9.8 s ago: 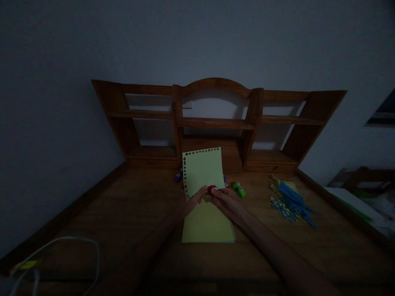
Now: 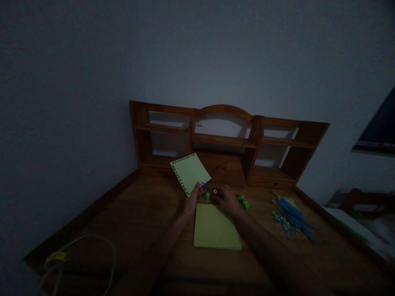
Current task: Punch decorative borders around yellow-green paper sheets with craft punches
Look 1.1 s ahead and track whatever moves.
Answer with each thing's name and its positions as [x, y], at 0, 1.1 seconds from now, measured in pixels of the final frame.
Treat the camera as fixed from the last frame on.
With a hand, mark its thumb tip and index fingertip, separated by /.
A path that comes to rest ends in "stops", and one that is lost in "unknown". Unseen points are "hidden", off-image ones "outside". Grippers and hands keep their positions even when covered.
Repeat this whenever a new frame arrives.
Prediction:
right hand: [216, 197]/[216, 192] [229, 201]/[224, 197]

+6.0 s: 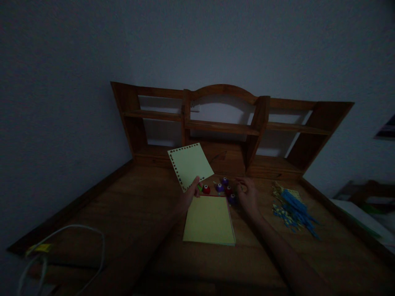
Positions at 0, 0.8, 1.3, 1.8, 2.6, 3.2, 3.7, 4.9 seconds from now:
yellow-green paper sheet with punched border: [190, 165] [189, 167] [196, 168] [197, 169] [200, 171] [202, 171] [201, 178] [204, 172]
right hand: [240, 185]/[236, 180] [243, 183]/[240, 177] [229, 189]/[228, 185] [225, 193]/[225, 180] [226, 193]/[225, 180] [226, 192]/[225, 181] [225, 179]/[225, 180] [233, 179]/[227, 179]

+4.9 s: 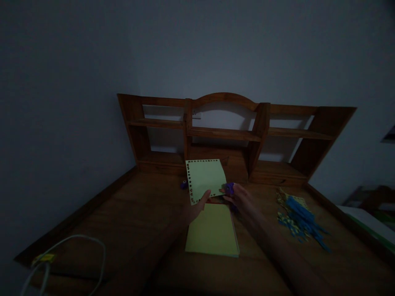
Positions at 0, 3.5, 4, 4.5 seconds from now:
purple craft punch: [230, 189] [220, 197] stops
left hand: [208, 192]/[207, 203] [211, 194]/[210, 197] [213, 195]/[210, 194] [213, 198]/[210, 194]
right hand: [235, 186]/[229, 186] [222, 200]/[220, 196] stops

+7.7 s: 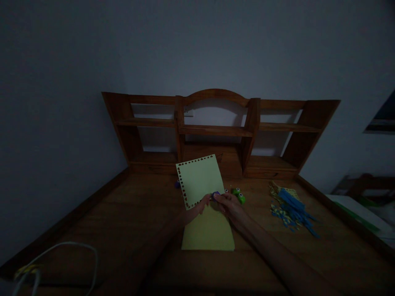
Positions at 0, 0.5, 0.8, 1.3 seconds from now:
right hand: [216, 196]/[218, 203] [214, 198]/[214, 198] [215, 198]/[214, 197] [219, 192]/[216, 193]

